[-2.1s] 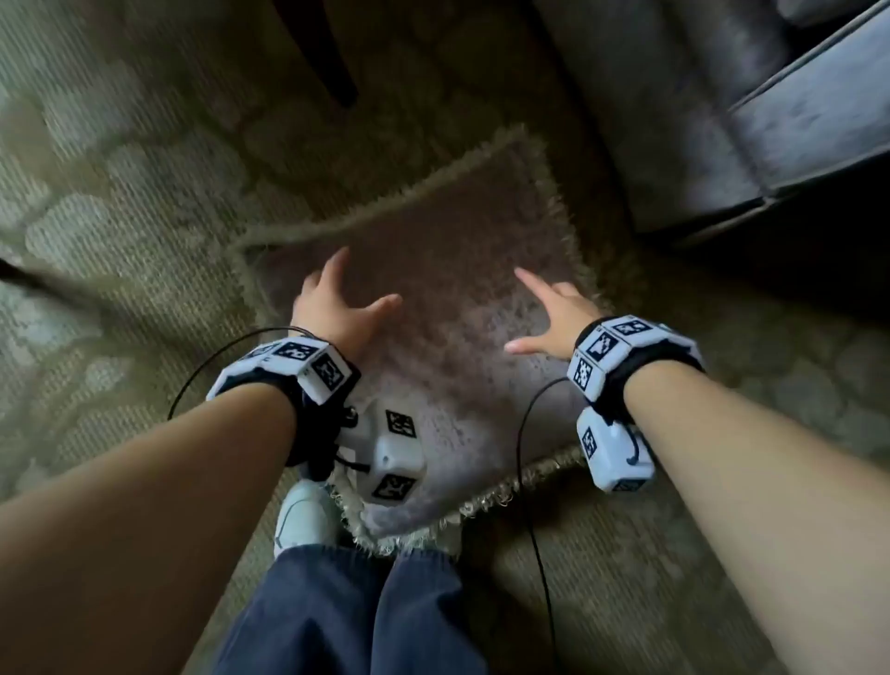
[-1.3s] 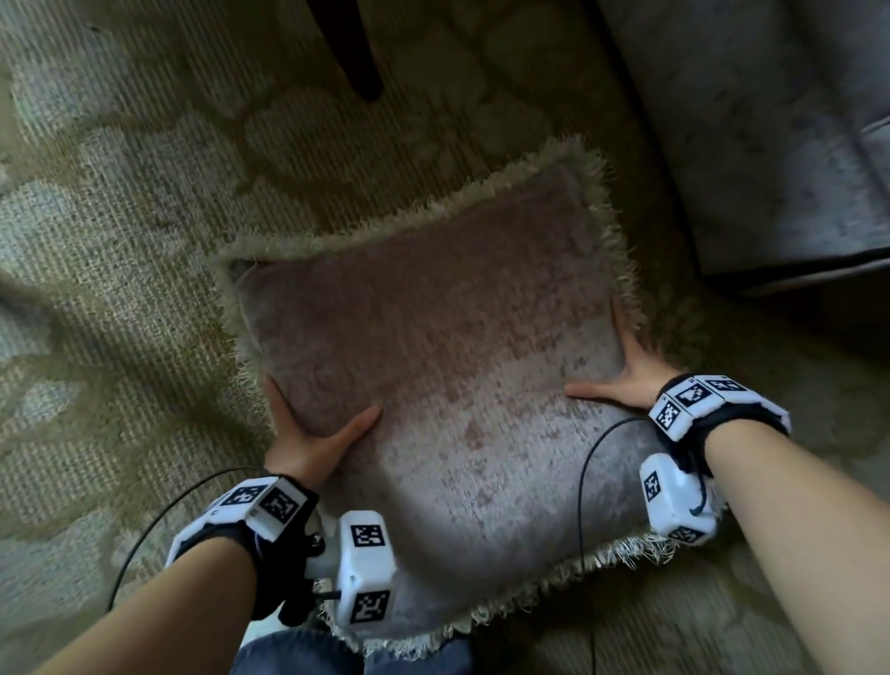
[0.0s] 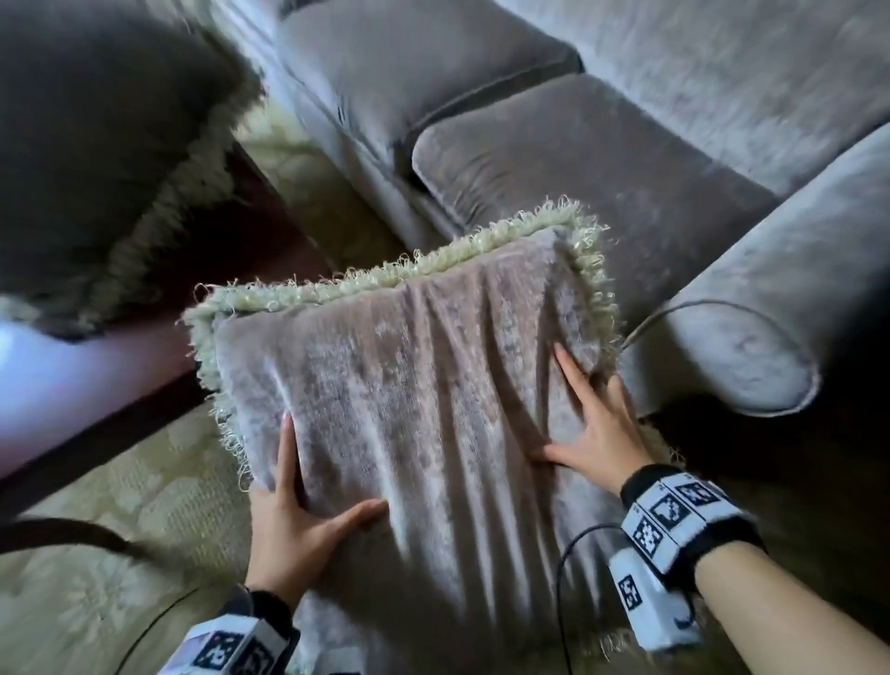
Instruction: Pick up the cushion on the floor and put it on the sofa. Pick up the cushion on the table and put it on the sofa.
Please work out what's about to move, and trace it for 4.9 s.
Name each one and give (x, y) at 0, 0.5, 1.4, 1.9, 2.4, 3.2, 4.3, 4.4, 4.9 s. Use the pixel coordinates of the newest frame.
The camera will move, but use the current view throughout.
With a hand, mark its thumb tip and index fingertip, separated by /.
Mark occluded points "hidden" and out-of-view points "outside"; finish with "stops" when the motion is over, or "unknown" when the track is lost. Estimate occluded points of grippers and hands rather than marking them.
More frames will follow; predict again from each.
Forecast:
mauve velvet fringed cushion: (424, 452) (570, 25) outside outside outside outside stops
mauve velvet fringed cushion: (90, 146) (90, 146) (90, 146) (90, 146) (90, 146) (90, 146) (16, 100) (18, 102) (27, 119)
left hand: (387, 502)/(285, 406) outside outside outside outside outside outside outside outside
right hand: (534, 445)/(571, 338) (695, 92)/outside outside (794, 36)/outside (790, 22)/outside outside (19, 13)/outside (24, 22)/outside (40, 39)/outside

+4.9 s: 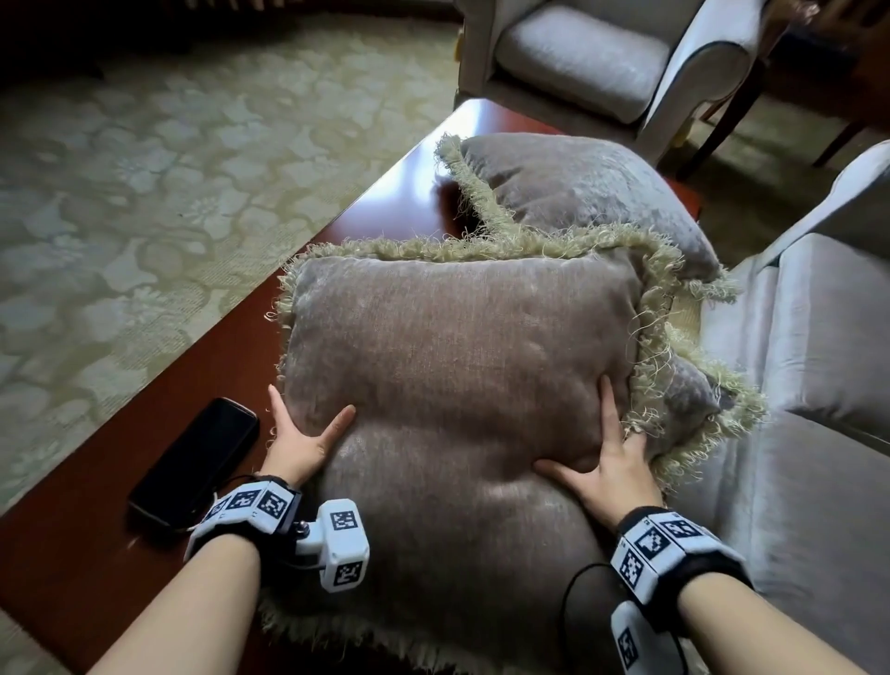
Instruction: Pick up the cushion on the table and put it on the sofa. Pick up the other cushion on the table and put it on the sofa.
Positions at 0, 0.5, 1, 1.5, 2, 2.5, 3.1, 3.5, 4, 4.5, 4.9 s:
mauve velvet fringed cushion: (452, 445) (482, 443) outside outside outside outside outside outside stops
mauve velvet fringed cushion: (688, 404) (688, 404) (688, 404) (688, 404) (688, 404) (688, 404) (688, 404) (688, 404) (688, 404) (688, 404) (550, 378)
left hand: (361, 401)/(271, 383) (390, 399)/(294, 328) (840, 351)/(656, 196) outside outside outside outside outside outside (594, 315)/(572, 296) (524, 368)/(438, 352)
right hand: (531, 460)/(612, 376) (554, 454)/(631, 352) outside unknown

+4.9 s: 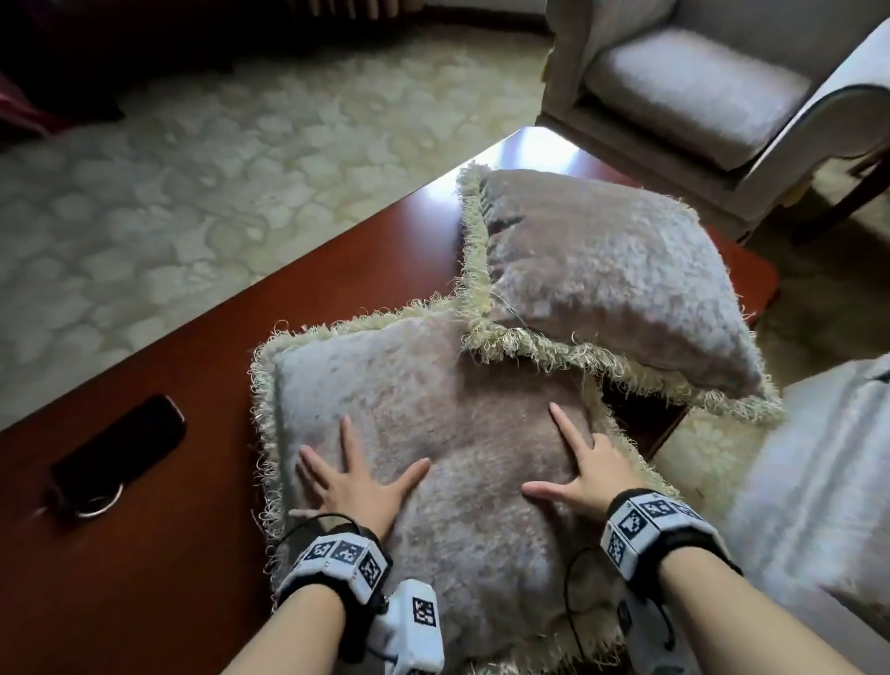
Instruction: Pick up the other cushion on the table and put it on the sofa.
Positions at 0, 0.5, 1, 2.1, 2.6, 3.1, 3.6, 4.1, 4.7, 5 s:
mauve velvet fringed cushion: (445, 480) (424, 515) (413, 497) (298, 408) outside hidden hidden outside outside outside
left hand: (428, 457)/(346, 411) (391, 491)/(320, 431) (340, 480)/(256, 444) (152, 386)/(23, 266) (888, 126)/outside outside outside outside outside outside
right hand: (519, 486)/(550, 401) (502, 537)/(545, 441) (507, 483)/(561, 401) (450, 415)/(501, 259) outside unknown

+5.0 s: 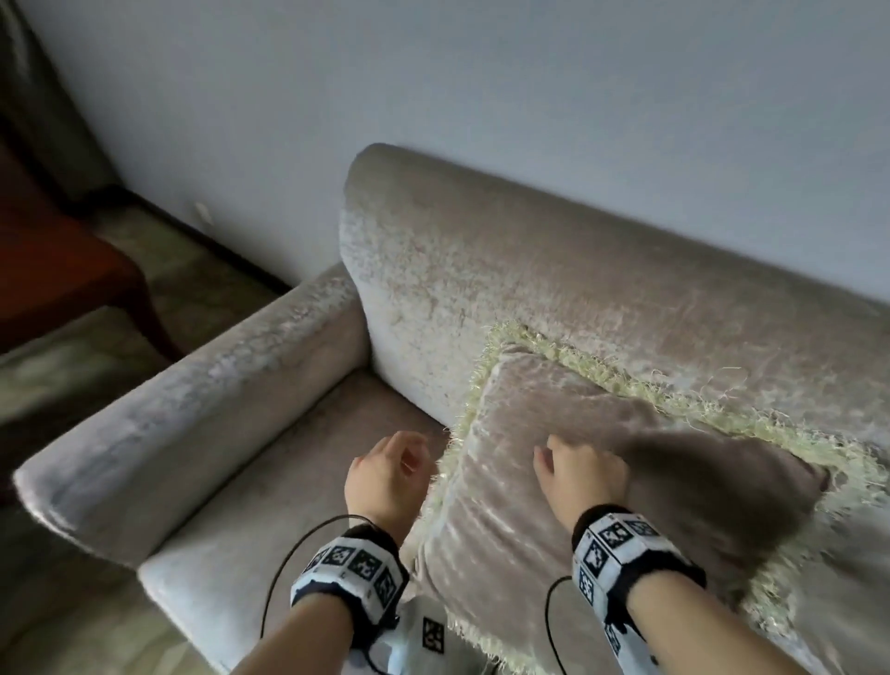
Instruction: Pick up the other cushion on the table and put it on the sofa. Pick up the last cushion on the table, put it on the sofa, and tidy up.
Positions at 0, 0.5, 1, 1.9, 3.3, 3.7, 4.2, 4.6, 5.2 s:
mauve velvet fringed cushion: outside outside outside outside (91, 477) (320, 361) (342, 380) (347, 373) (349, 359)
left hand: (426, 450)/(429, 446) outside unknown
right hand: (539, 440)/(549, 451) (87, 640)/(135, 617) outside outside (211, 426)/(190, 316) (380, 387)/(419, 308) (392, 429)/(434, 364) (400, 428)/(458, 382) (390, 426)/(455, 371)

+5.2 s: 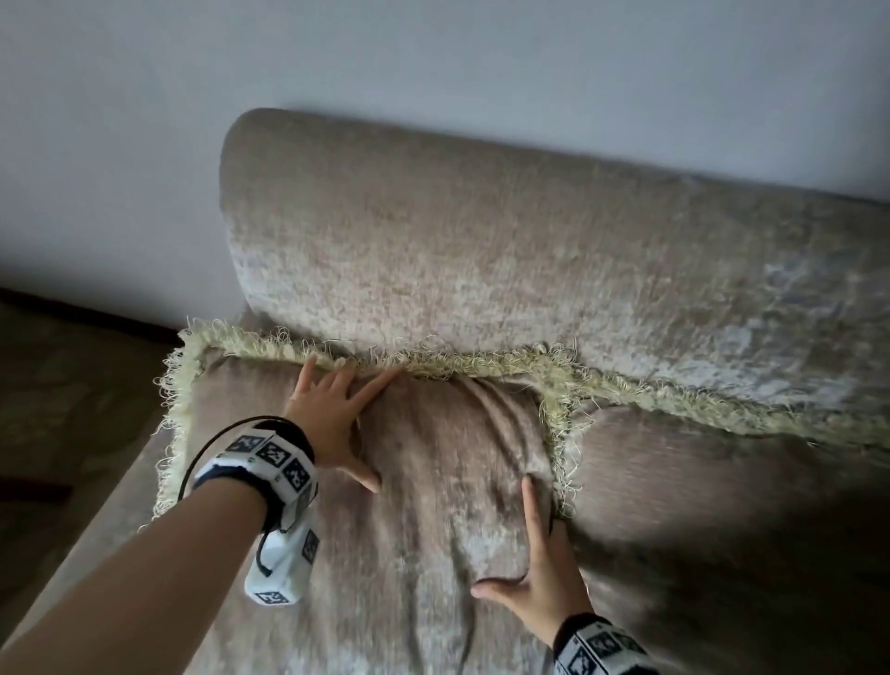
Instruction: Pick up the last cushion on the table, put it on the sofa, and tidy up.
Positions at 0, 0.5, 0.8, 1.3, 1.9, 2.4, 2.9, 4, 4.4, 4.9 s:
mauve velvet fringed cushion: (737, 550) (737, 550) (737, 550) (737, 550) (737, 550) (737, 550) (737, 550) (710, 563) (703, 525) (649, 469)
mauve velvet fringed cushion: (375, 529) (377, 523) (348, 470) (321, 459) (313, 465) (289, 463) (269, 418) stops
left hand: (389, 490)/(399, 361) (375, 513)/(376, 377) (280, 480)/(227, 348) (250, 548)/(179, 416) (280, 532)/(215, 413) (285, 544)/(212, 411) (622, 604)/(625, 446) (873, 598)/(847, 460) outside/(802, 413) (711, 560)/(670, 406)
right hand: (467, 588)/(537, 476) (464, 595)/(526, 470) (440, 498)/(444, 355) (380, 464)/(369, 351) (379, 489)/(374, 378) (411, 518)/(408, 403) (752, 658)/(852, 550) (864, 659)/outside outside (815, 547)/outside

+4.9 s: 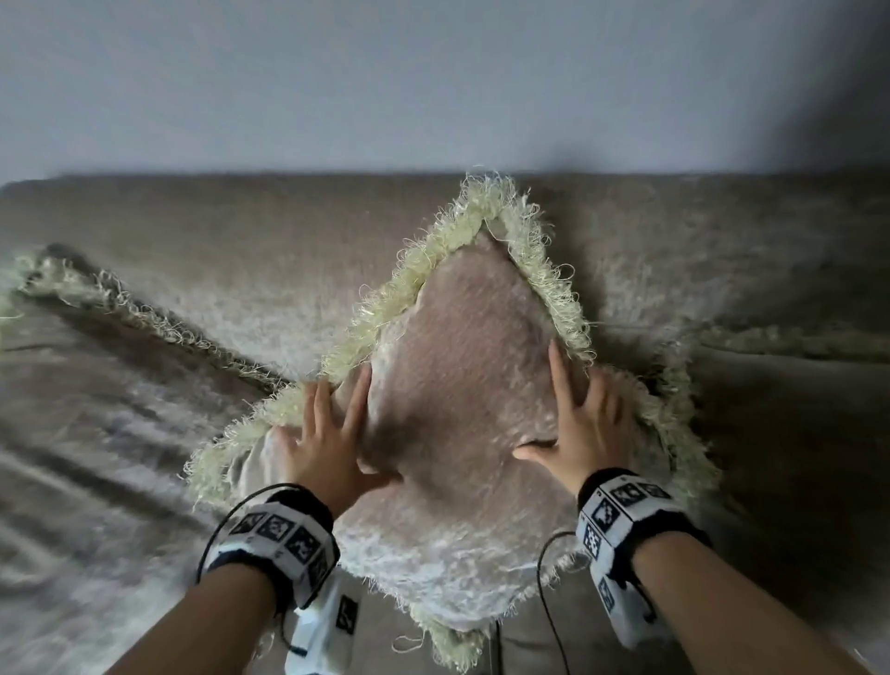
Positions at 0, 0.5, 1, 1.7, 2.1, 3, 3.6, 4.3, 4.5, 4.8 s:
mauve velvet fringed cushion: (793, 466) (793, 466) (793, 466) (793, 466) (817, 480) (866, 487) outside outside outside outside
mauve velvet fringed cushion: (452, 425) (445, 425) (432, 443) (432, 443) (432, 443) (432, 443) (432, 443) (432, 443) (432, 443) hidden
left hand: (413, 480)/(360, 366) (406, 457)/(366, 362) (577, 450)/(561, 370) outside outside outside outside/(851, 348) (840, 432)/(833, 389) outside outside
right hand: (508, 452)/(558, 345) (521, 453)/(559, 353) (717, 537)/(771, 434) outside outside outside outside outside outside outside

